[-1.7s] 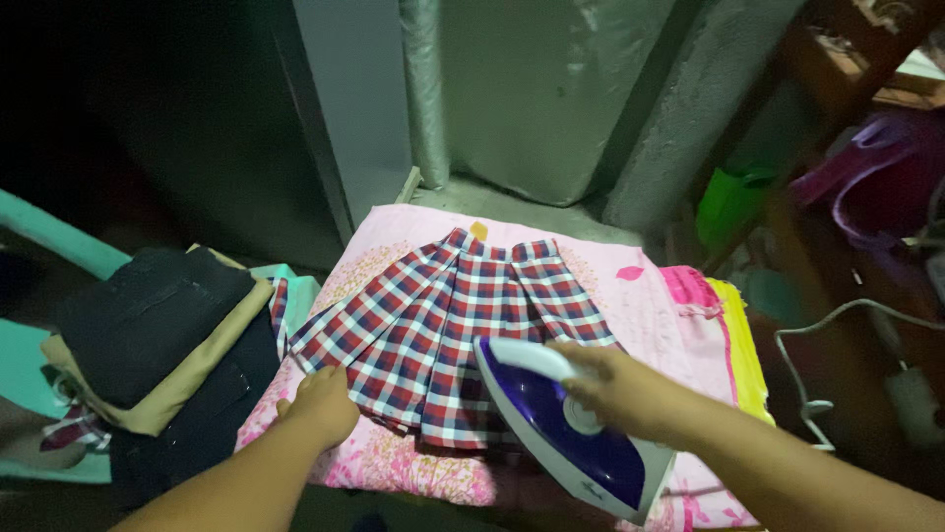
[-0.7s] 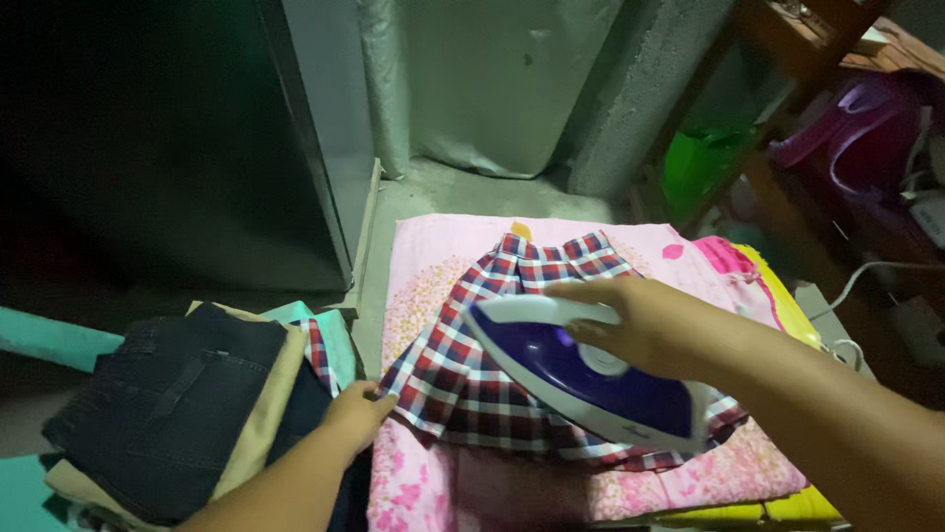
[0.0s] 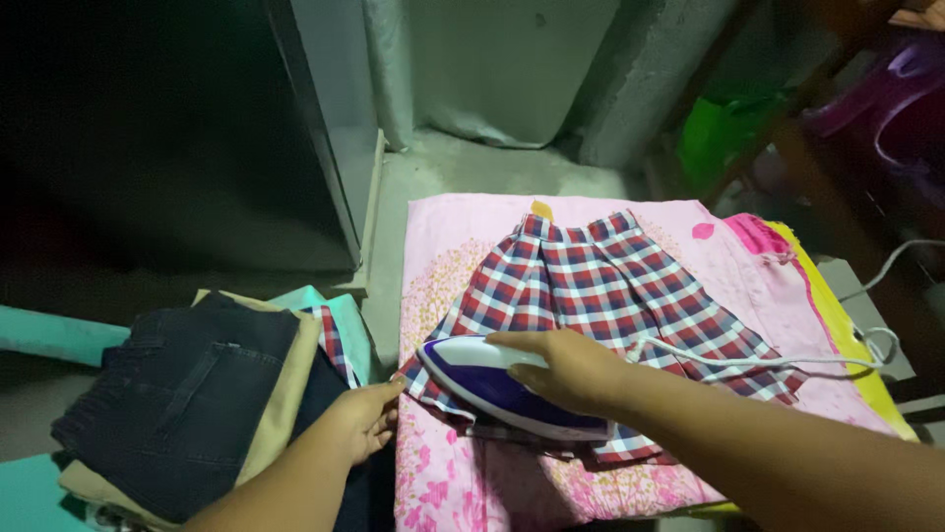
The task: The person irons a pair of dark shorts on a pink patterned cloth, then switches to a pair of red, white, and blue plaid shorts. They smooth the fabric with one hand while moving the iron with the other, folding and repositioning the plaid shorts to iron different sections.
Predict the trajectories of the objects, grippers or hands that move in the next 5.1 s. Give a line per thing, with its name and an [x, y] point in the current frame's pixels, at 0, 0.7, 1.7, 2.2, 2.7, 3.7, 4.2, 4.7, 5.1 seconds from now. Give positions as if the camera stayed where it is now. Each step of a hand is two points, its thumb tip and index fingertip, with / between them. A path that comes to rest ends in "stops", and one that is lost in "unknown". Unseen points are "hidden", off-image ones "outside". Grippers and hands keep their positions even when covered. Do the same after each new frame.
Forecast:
purple and white clothes iron: [509, 387] [488, 374] [525, 321] [553, 328] [538, 315] [570, 283] [558, 257] [654, 255] [721, 220]
red, white and blue plaid pleated garment: [576, 328] [574, 323] [584, 336] [584, 336] [584, 336] [584, 336] [584, 336] [584, 336] [604, 332]
left hand: [400, 383]/[400, 394] [402, 389]/[404, 394] [450, 397]/[439, 330] [466, 405]/[446, 342] [463, 402]/[444, 337] [448, 415]/[459, 310] [452, 416]/[465, 309] [453, 416]/[463, 313] [501, 361]/[477, 300]
right hand: [512, 373]/[488, 339] [493, 363]/[469, 323] [516, 299]/[498, 265] [554, 306]/[533, 272] [534, 293]/[516, 260] [564, 260]/[554, 228] [553, 232]/[538, 204] [670, 218]/[655, 195] [748, 177]/[733, 157]

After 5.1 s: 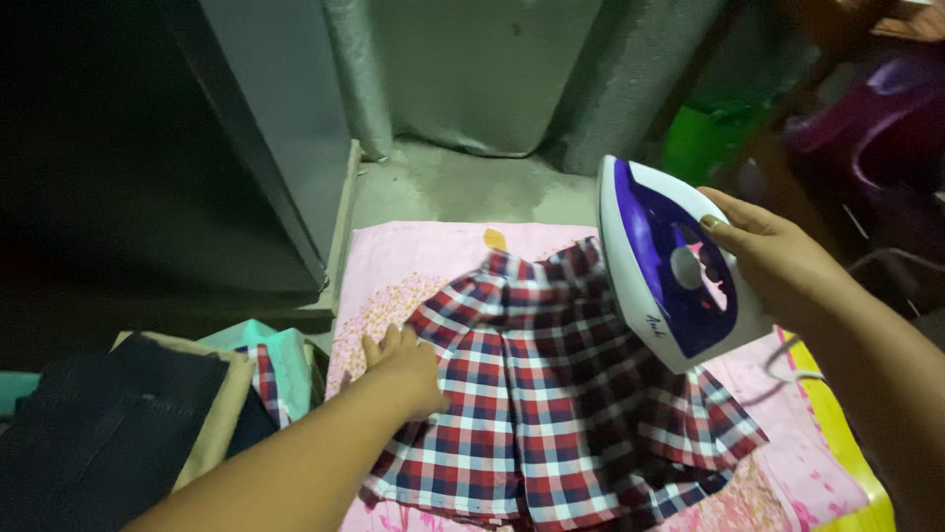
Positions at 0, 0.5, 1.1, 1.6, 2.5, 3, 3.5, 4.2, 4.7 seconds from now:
purple and white clothes iron: [676, 266] [746, 273] [806, 307] [822, 292] [809, 329] [806, 344] [825, 357] [794, 368] [865, 345]
red, white and blue plaid pleated garment: [546, 387] [542, 390] [553, 391] [548, 401] [535, 385] [530, 364] [525, 363] [555, 384] [577, 372]
left hand: [442, 410]/[421, 340] [486, 347]/[495, 296] [518, 329]/[490, 297] [570, 353]/[567, 338] [571, 239]/[580, 231] [626, 363]/[601, 348] [609, 476]/[591, 500] [636, 379]/[618, 292] [681, 416]/[648, 341]
right hand: [702, 221]/[690, 195] [821, 242]/[772, 213] [916, 290]/[864, 295] [909, 294]/[868, 299] [896, 315]/[856, 294] [892, 331]/[859, 310] [919, 341]/[878, 312] [853, 316]/[811, 297] [929, 306]/[908, 325]

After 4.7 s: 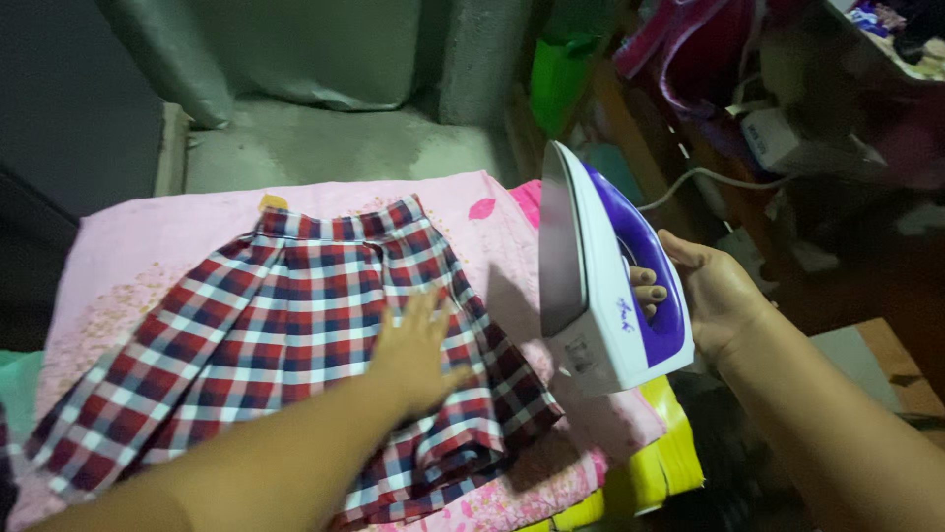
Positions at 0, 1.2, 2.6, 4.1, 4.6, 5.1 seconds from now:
purple and white clothes iron: [610, 278] [478, 310] [564, 367] [472, 368] [453, 434] [466, 466]
red, white and blue plaid pleated garment: [325, 352] [301, 361] stops
left hand: [472, 372]/[444, 301] [398, 342]/[365, 250] [411, 375]/[387, 292] [369, 375]/[344, 305] [317, 399]/[316, 310] [312, 377]/[365, 319]
right hand: [659, 231]/[638, 254] [461, 279]/[452, 244] [557, 335]/[551, 296] [476, 325]/[470, 277] [441, 392]/[443, 344] [468, 440]/[467, 385]

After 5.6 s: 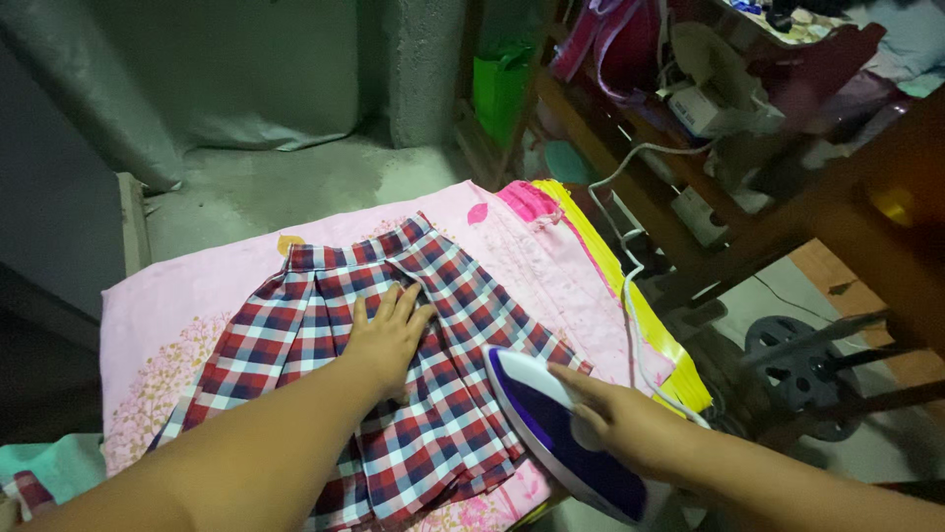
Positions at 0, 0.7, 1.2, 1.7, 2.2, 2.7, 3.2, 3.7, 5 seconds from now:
purple and white clothes iron: [569, 432] [534, 327] [546, 329] [620, 362] [446, 338] [482, 386] [498, 388] [525, 418] [452, 447]
left hand: [402, 404]/[431, 308] [403, 402]/[442, 326] [403, 402]/[444, 324] [409, 403]/[411, 311] [387, 433]/[361, 343] [411, 443]/[382, 347] [408, 448]/[377, 350] [404, 447]/[375, 348] [378, 499]/[361, 402]
right hand: [572, 411]/[550, 366] [523, 297]/[509, 264] [541, 298]/[527, 265] [626, 329]/[608, 299] [425, 298]/[412, 259] [473, 354]/[461, 315] [503, 369]/[483, 323] [534, 395]/[507, 349] [443, 408]/[437, 355]

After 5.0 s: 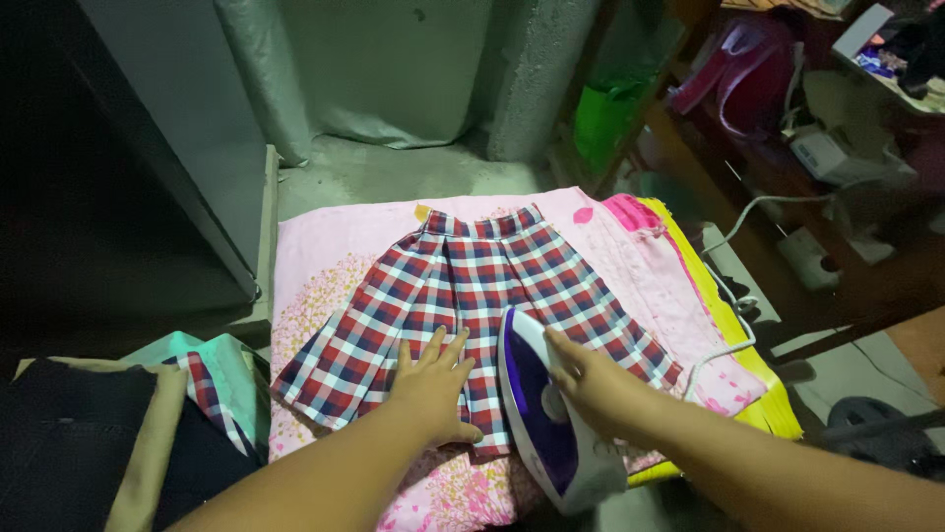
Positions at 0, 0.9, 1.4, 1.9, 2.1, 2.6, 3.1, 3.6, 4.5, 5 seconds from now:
purple and white clothes iron: [552, 411] [549, 319] [550, 380] [644, 315] [615, 312] [562, 394] [517, 382] [499, 348] [492, 326] [495, 325]
left hand: [475, 444]/[469, 359] [472, 443]/[469, 355] [473, 439]/[442, 352] [464, 402]/[459, 400] [475, 425]/[463, 427] [473, 440]/[468, 455] [480, 448]/[469, 453] [474, 445]/[464, 451] stops
right hand: [552, 373]/[548, 329] [556, 277]/[556, 246] [545, 343]/[535, 302] [633, 296]/[608, 250] [603, 301]/[555, 260] [544, 353]/[520, 317] [522, 339]/[508, 310] [498, 310]/[494, 283] [489, 287]/[485, 265] [493, 290]/[489, 268]

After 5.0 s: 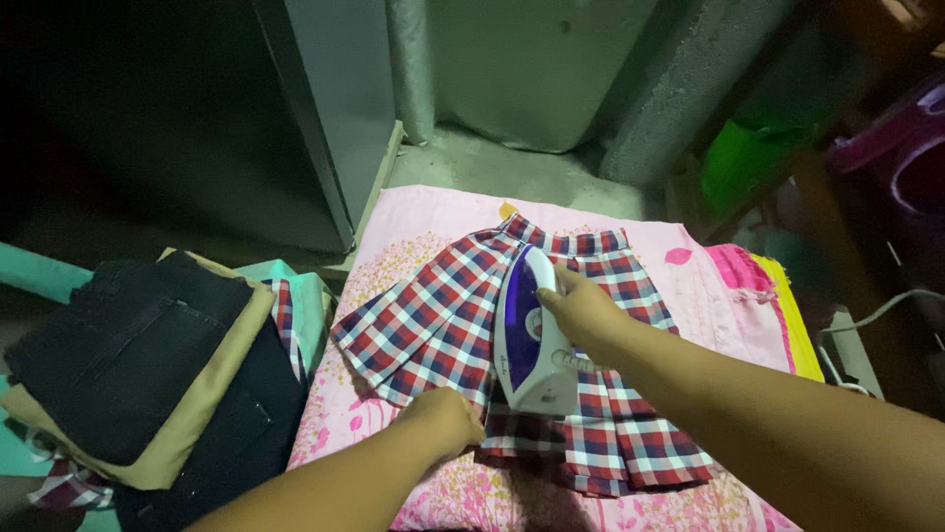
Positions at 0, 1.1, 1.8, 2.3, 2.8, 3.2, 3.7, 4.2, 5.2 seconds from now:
purple and white clothes iron: [533, 331] [546, 336] [552, 375] [513, 350] [469, 334] [485, 326] [666, 261] [768, 295] [882, 181]
red, white and blue plaid pleated garment: [529, 347] [529, 347] [529, 347] [529, 347] [529, 347] [529, 347] [529, 347] [524, 357] [686, 363]
left hand: [479, 439]/[467, 436] [471, 439]/[460, 423] [471, 440]/[466, 436] [379, 346]/[354, 338] [387, 375]/[378, 313] [386, 388]/[380, 313] [448, 304]/[428, 265] [500, 239]/[475, 241] [754, 285]/[801, 240]
right hand: [540, 296]/[543, 273] [551, 301]/[555, 266] [560, 341]/[561, 301] [536, 305]/[533, 281] [477, 298]/[493, 265] [494, 295]/[500, 260] [661, 249]/[675, 238] [780, 283]/[775, 283] [806, 224]/[857, 208]

